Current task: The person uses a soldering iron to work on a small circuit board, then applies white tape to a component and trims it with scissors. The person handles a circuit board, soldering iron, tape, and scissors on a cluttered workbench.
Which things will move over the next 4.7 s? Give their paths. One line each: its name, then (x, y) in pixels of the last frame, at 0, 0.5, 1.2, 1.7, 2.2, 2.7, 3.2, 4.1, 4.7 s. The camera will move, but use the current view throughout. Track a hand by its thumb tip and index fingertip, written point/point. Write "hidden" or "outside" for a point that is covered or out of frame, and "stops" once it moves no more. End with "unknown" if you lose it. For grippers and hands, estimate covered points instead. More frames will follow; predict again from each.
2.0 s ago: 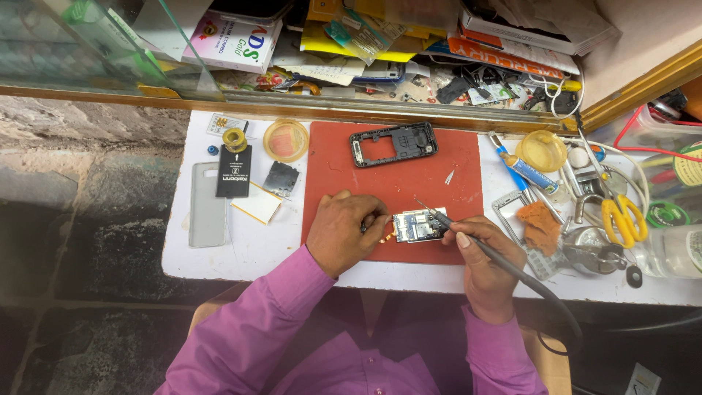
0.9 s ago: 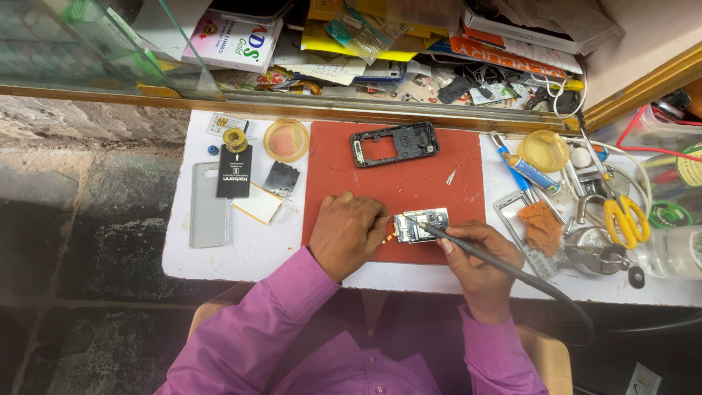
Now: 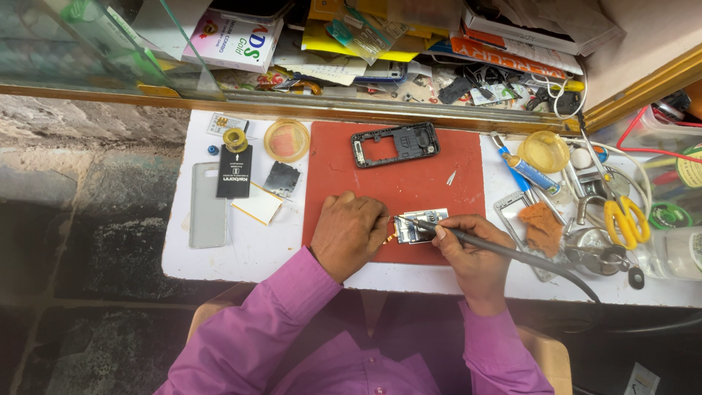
soldering iron with black handle: (461, 235) (461, 236) (461, 235) (461, 236) (462, 236) (462, 236) (462, 236) (470, 236) (489, 237)
right hand: (440, 230)/(444, 224) (439, 231)/(443, 223) (438, 229)/(441, 222) (437, 229)/(442, 222) (438, 229)/(442, 223) (438, 231)/(442, 223) (438, 231)/(441, 224) (446, 229)/(449, 224) (461, 224)/(466, 220)

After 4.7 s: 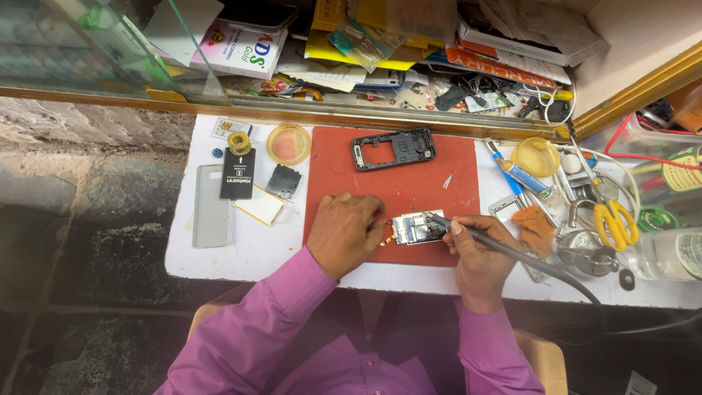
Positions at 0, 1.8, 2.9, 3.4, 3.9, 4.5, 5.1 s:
soldering iron with black handle: (483, 237) outside outside hidden hidden hidden hidden
white tape roll: hidden outside outside outside (656, 179) (433, 193) (413, 183)
left hand: (378, 223)/(377, 217) (353, 225)/(351, 204) (339, 228)/(340, 206) (347, 226)/(352, 206) (350, 228)/(353, 211) (423, 210)/(432, 193) (410, 187)/(424, 186)
right hand: (456, 225)/(460, 221) outside outside outside outside (445, 219)/(465, 204) (429, 209)/(424, 188)

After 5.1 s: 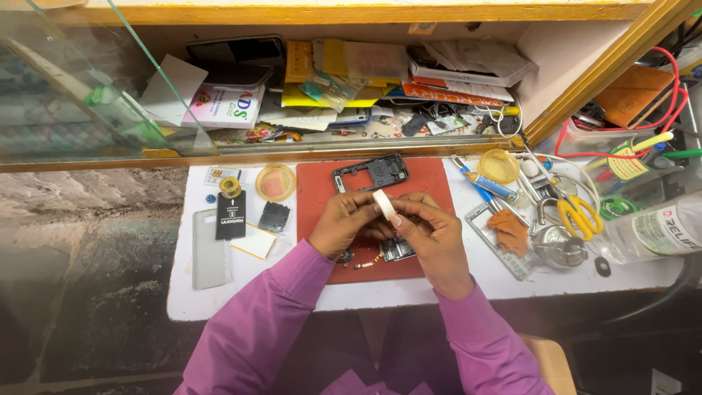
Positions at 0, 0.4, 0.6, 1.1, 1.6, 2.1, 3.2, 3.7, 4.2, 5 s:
white tape roll: (385, 205) (392, 202) (394, 202) (393, 207) (392, 214) (391, 211) (386, 207) (372, 188) (370, 186) (376, 177)
yellow-handled scissors: (573, 210) (573, 210) (573, 210) (573, 210) (573, 210) (573, 210) (573, 210) (567, 209) (587, 196) (443, 262)
left hand: (378, 206)/(391, 204) (376, 215)/(374, 196) (379, 216)/(378, 204) (373, 214)/(372, 208) (372, 211)/(376, 212) (373, 215)/(375, 209) (363, 208)/(366, 209) (347, 192)/(354, 194) (344, 192)/(350, 192) (345, 188)/(353, 186)
right hand: (394, 221)/(387, 204) (392, 216)/(392, 204) (391, 217)/(392, 206) (389, 221)/(388, 210) (395, 221)/(389, 213) (393, 218)/(388, 211) (438, 214)/(439, 196) (570, 216)/(580, 213) (582, 214)/(610, 204) (435, 276)/(419, 273)

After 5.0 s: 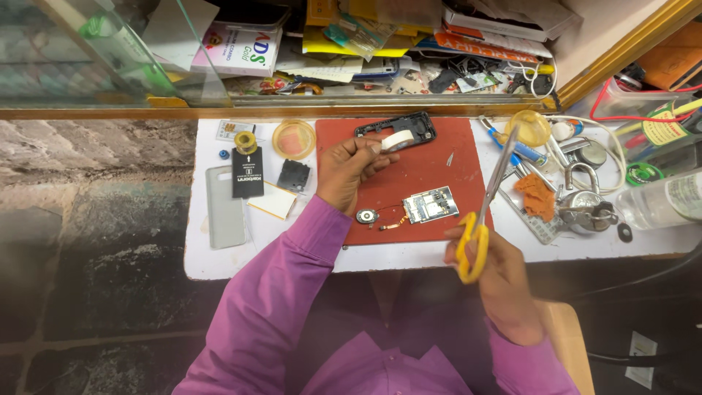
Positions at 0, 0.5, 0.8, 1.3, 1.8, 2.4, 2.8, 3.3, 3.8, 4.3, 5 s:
white tape roll: (397, 139) (391, 137) (393, 138) (393, 138) (393, 141) (395, 139) (406, 156) (408, 160) (390, 132) (392, 135) (395, 137)
yellow-handled scissors: (479, 225) (438, 203) (436, 201) (438, 198) (440, 218) (417, 229) (487, 156) (472, 150) (408, 240) (409, 230) (416, 229)
left hand: (374, 146)/(381, 145) (368, 146)/(377, 143) (369, 144)/(378, 143) (371, 144)/(380, 141) (372, 147)/(379, 145) (371, 146)/(378, 147) (383, 158)/(389, 159) (383, 158)/(388, 160) (363, 142)/(370, 140) (365, 142)/(371, 143) (369, 144)/(376, 144)
right hand: (472, 239)/(451, 236) (435, 204)/(417, 219) (437, 202)/(414, 217) (433, 205)/(412, 214) (442, 232)/(426, 244) (433, 239)/(403, 258) (431, 182)/(455, 161) (422, 169)/(443, 149) (415, 259)/(399, 268) (419, 237)/(394, 258) (421, 242)/(406, 258)

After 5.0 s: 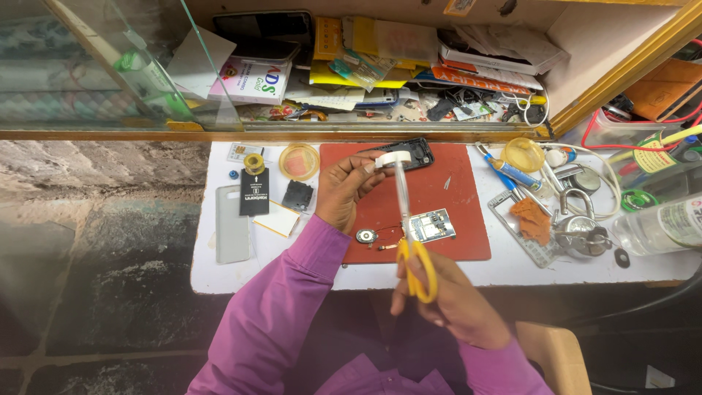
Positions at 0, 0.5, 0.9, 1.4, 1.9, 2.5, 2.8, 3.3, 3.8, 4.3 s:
white tape roll: (394, 159) (401, 171) (399, 198) (391, 200) (385, 200) (349, 192) stops
yellow-handled scissors: (410, 244) (540, 191) stops
small piece of white tape: hidden hidden hidden (400, 220) (397, 222) (415, 224) (412, 239) (404, 230) (383, 215) (379, 218)
left hand: (369, 165)/(376, 165) (380, 174)/(386, 171) (393, 205)/(390, 199) (395, 219)/(384, 200) (390, 217)/(379, 199) (353, 226)/(349, 215) (379, 245)/(374, 236) (379, 228)/(375, 224) (376, 230)/(370, 226) (372, 228)/(366, 224)
right hand: (416, 257)/(403, 273) (543, 203)/(567, 196) (471, 202)/(469, 198) (407, 224)/(405, 224) (406, 224)/(403, 225) (422, 226)/(418, 223) (417, 239)/(413, 241) (410, 232)/(405, 229) (391, 217)/(386, 216) (385, 219)/(382, 220)

